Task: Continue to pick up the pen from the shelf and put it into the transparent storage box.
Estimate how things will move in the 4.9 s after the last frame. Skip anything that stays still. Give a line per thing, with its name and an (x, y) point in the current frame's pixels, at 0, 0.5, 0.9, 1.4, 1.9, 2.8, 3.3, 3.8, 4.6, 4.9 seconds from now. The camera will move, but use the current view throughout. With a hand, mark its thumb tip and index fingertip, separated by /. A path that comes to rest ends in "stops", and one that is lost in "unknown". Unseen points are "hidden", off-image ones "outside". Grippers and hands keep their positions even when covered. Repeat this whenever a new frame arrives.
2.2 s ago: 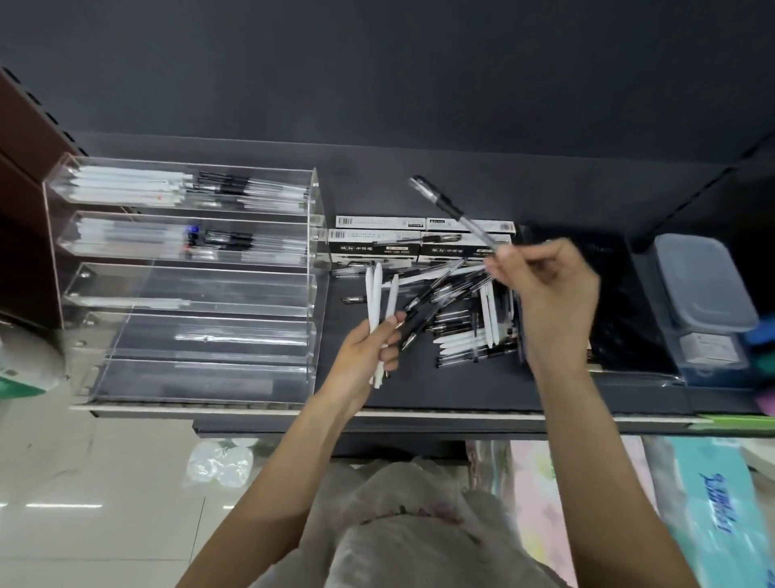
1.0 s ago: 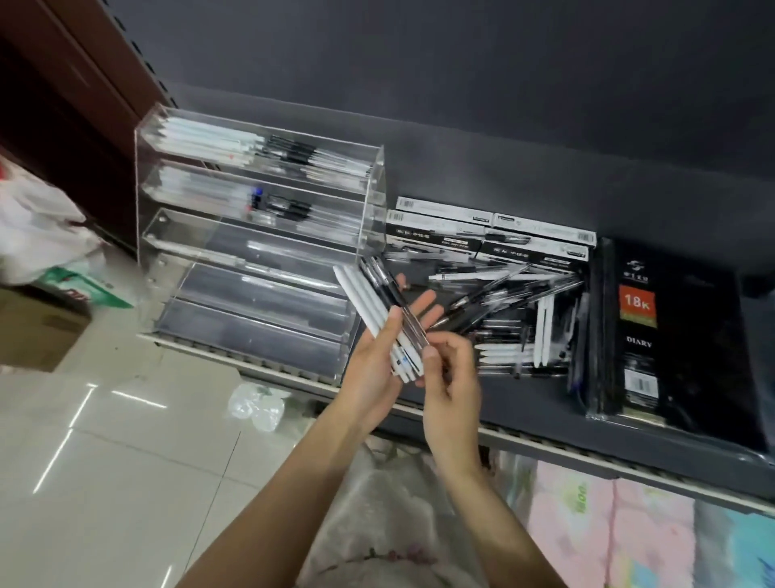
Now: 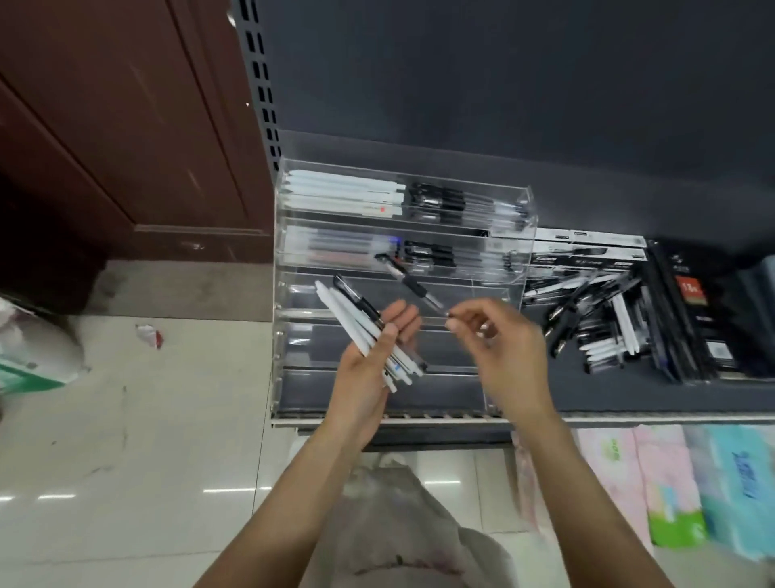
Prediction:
clear pen with black grip: (413, 286) (444, 258) (443, 250) hidden hidden hidden hidden hidden hidden hidden
clear pen with black grip: (378, 323) (358, 296) (367, 289) (440, 239) (451, 255) hidden hidden hidden hidden hidden
bunch of white pens: (362, 335) (342, 308) (349, 305) (355, 305) (345, 313) (301, 339) (272, 358) (284, 340) (291, 349) (321, 320)
white pen: hidden hidden hidden hidden hidden (376, 281) (335, 307) (327, 309) hidden hidden
white pen: hidden hidden hidden hidden hidden hidden hidden (278, 334) (330, 298) (327, 298)
left hand: (390, 326)/(402, 306) (369, 296)/(381, 273) (380, 287)/(392, 265) (382, 288)/(397, 267) (370, 295)/(384, 274) (330, 315)/(344, 292) (289, 331)/(305, 323) (297, 310)/(335, 294) (323, 323)/(334, 334) (350, 293)/(367, 315)
right hand: (449, 320)/(453, 315) (482, 252)/(479, 256) (462, 254)/(456, 247) (469, 257)/(463, 244) (486, 252)/(467, 248) (416, 300)/(417, 296) (378, 300)/(358, 297) (331, 359)/(327, 350) (367, 301)/(361, 295) (379, 333)/(374, 317)

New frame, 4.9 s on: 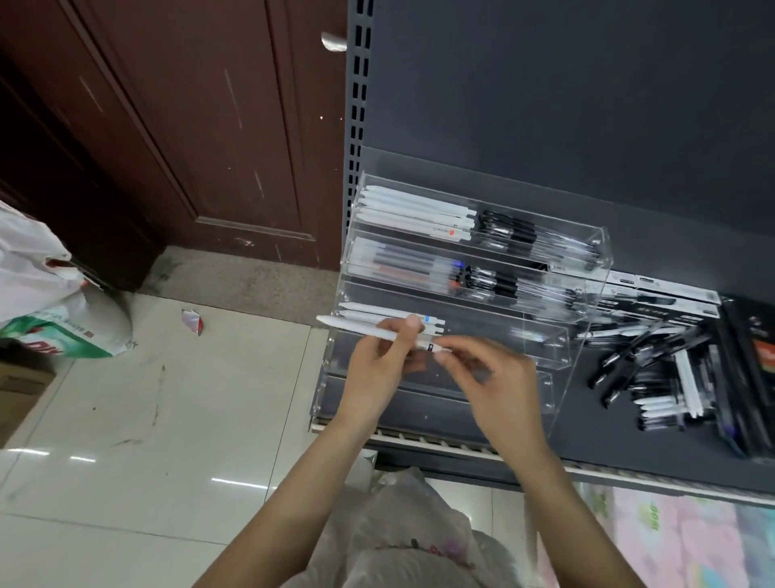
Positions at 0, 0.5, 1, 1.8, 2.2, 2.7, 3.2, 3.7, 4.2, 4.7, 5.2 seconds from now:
bunch of white pens: (380, 333) (423, 309) (392, 305) stops
bunch of mixed pens: hidden hidden hidden hidden hidden (585, 328) (600, 331) (696, 359) (705, 373) (700, 372) (694, 375)
clear pen with black grip: hidden hidden hidden hidden hidden hidden hidden hidden (762, 326) (773, 325) outside
white pen: hidden hidden hidden hidden hidden hidden (619, 325) (663, 334) (723, 346) (721, 347) (709, 351)
left hand: (416, 311)/(427, 335) (396, 333)/(386, 320) (398, 336)/(386, 321) (619, 399)/(628, 363) (597, 354)/(597, 310) (596, 342)/(587, 322) (604, 333)/(584, 320) (716, 370)/(712, 370) (727, 384)/(720, 384) (716, 376)/(726, 380) (702, 377)/(715, 387)
right hand: (438, 356)/(435, 339) (465, 321)/(464, 314) (442, 325)/(435, 308) (679, 455)/(674, 429) (644, 413)/(658, 371) (647, 409)/(632, 370) (669, 394)/(649, 367) (750, 337)/(751, 311) (759, 323)/(754, 303) (763, 330)/(752, 318) outside

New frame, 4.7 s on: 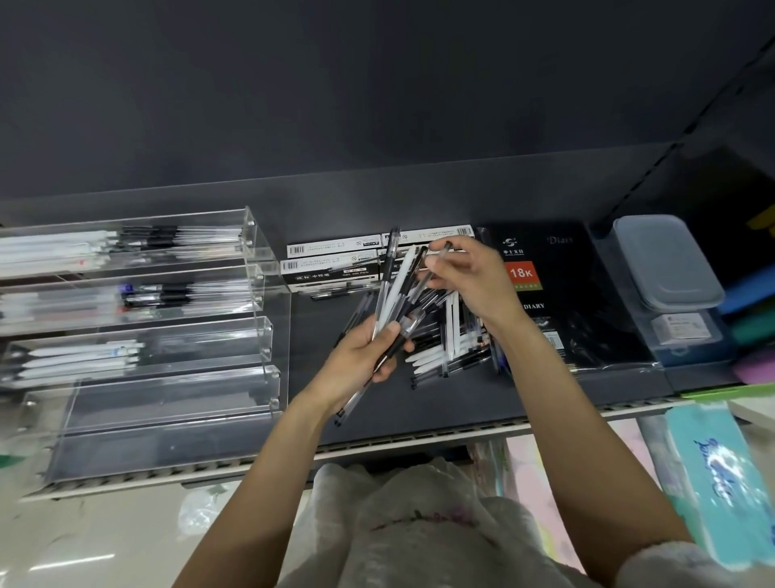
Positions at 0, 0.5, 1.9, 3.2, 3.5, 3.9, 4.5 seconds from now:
bunch of mixed pens: (381, 323) (379, 327) (384, 304) (386, 322) (386, 316) (419, 339) (400, 347)
clear pen with black grip: (443, 252) (462, 246) (401, 283) hidden hidden hidden hidden
white pen: (395, 291) (387, 298) (389, 284) (391, 305) (390, 304) (412, 325) (395, 342)
left hand: (396, 321)/(412, 322) (388, 326)/(403, 332) (383, 319)/(401, 330) (385, 335)/(403, 348) (391, 334)/(409, 349) (420, 361)/(442, 368) (415, 377)/(417, 393)
right hand: (429, 261)/(430, 250) (507, 251)/(514, 256) (387, 324)/(394, 310) (405, 314)/(410, 299) (409, 296)/(416, 276) (393, 315)/(392, 316) (377, 326)/(397, 350)

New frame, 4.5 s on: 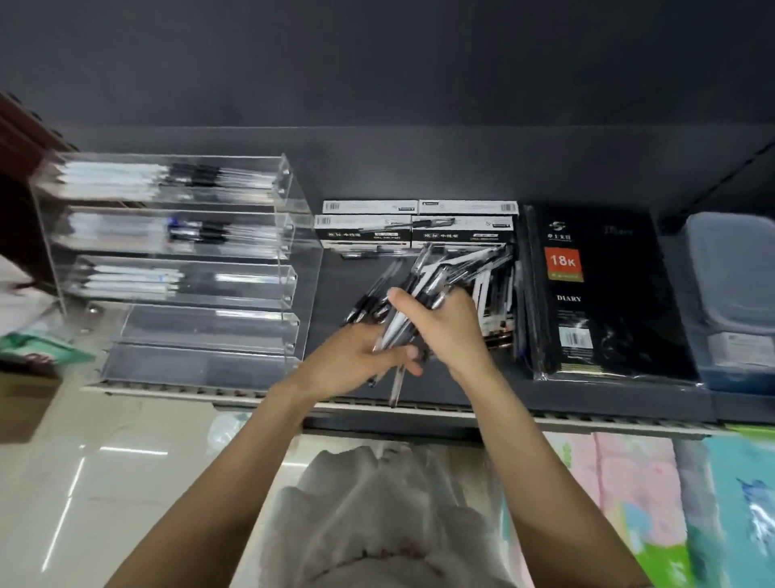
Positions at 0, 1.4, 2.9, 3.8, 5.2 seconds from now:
bunch of mixed pens: (409, 315) (40, 298) (51, 310) (64, 311) (43, 316)
clear pen with black grip: hidden (101, 229) (207, 295) (173, 293) (173, 293)
clear pen with black grip: hidden hidden (59, 306) (164, 249) (151, 293)
frosted translucent pen: hidden hidden (61, 299) (77, 306) (56, 303)
white pen: (406, 309) (46, 294) (50, 305) (63, 303) (43, 301)
left hand: (419, 347)/(420, 364) (54, 314)/(91, 306) (82, 310)/(92, 294) (91, 313)/(104, 297) (64, 312)/(89, 286)
right hand: (389, 291)/(405, 317) (129, 242)/(122, 236) (221, 292)/(234, 292) (165, 254)/(163, 241) (72, 327)/(59, 308)

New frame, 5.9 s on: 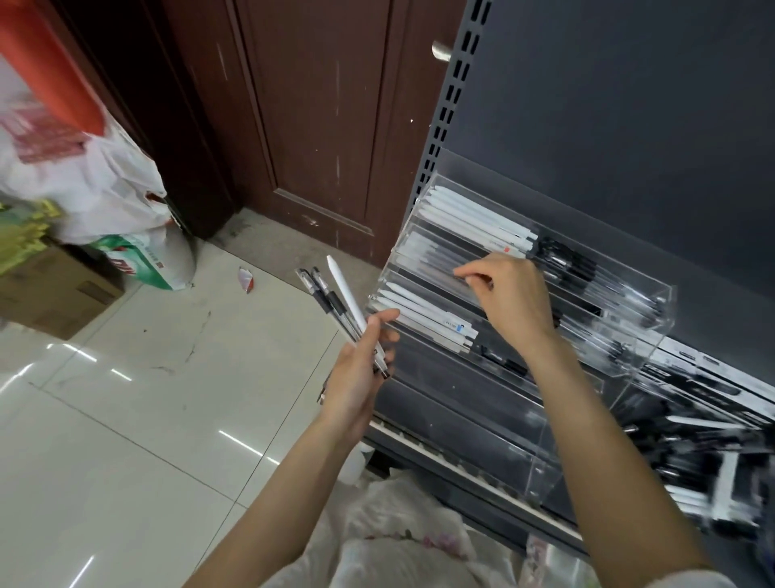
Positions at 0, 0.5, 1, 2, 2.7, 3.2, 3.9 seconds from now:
bunch of mixed pens: (345, 315) (386, 321) (382, 341) (396, 344) (399, 348) (395, 349) (544, 374)
white pen: (352, 306) (399, 316) (463, 302) (433, 308) (433, 308) (433, 308) hidden
clear pen with black grip: hidden hidden hidden (400, 339) (544, 358) (538, 371) hidden
left hand: (378, 315)/(408, 313) (425, 329)/(445, 357) (414, 342)/(445, 353) (428, 369)/(432, 399) (435, 358)/(462, 385) (464, 351)/(489, 384) (510, 358)/(512, 343)
right hand: (468, 275)/(458, 263) (413, 319)/(410, 306) (473, 312)/(466, 300) (402, 337)/(398, 317) (535, 357)/(526, 335) (524, 383)/(520, 372) (623, 399)/(628, 393)

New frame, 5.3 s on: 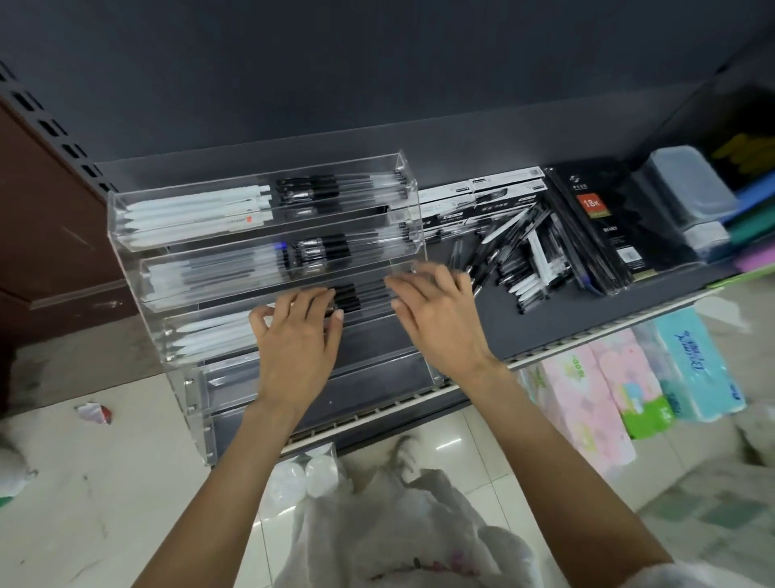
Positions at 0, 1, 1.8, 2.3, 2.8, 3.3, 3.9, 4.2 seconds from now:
bunch of mixed pens: (375, 295) (353, 297) stops
white pen with orange mark: hidden (504, 228) (508, 222) (547, 184) (553, 209) (556, 224) (518, 228) (539, 186)
bunch of clear black pens: hidden hidden (482, 239) (514, 187) (510, 236) (506, 260) (503, 281) (494, 300)
left hand: (335, 310)/(328, 297) (498, 242)/(454, 224) (492, 248)/(477, 225) (517, 194)/(504, 190) (519, 230)/(514, 226) (511, 239)/(521, 233) (511, 249)/(514, 244) (497, 266)/(505, 256)
right hand: (398, 296)/(394, 278) (540, 281)/(529, 260) (536, 279)/(525, 260) (548, 255)/(536, 241) (550, 207)/(541, 207) (536, 219)/(540, 226) (501, 215)/(502, 230) (547, 158)/(546, 168)

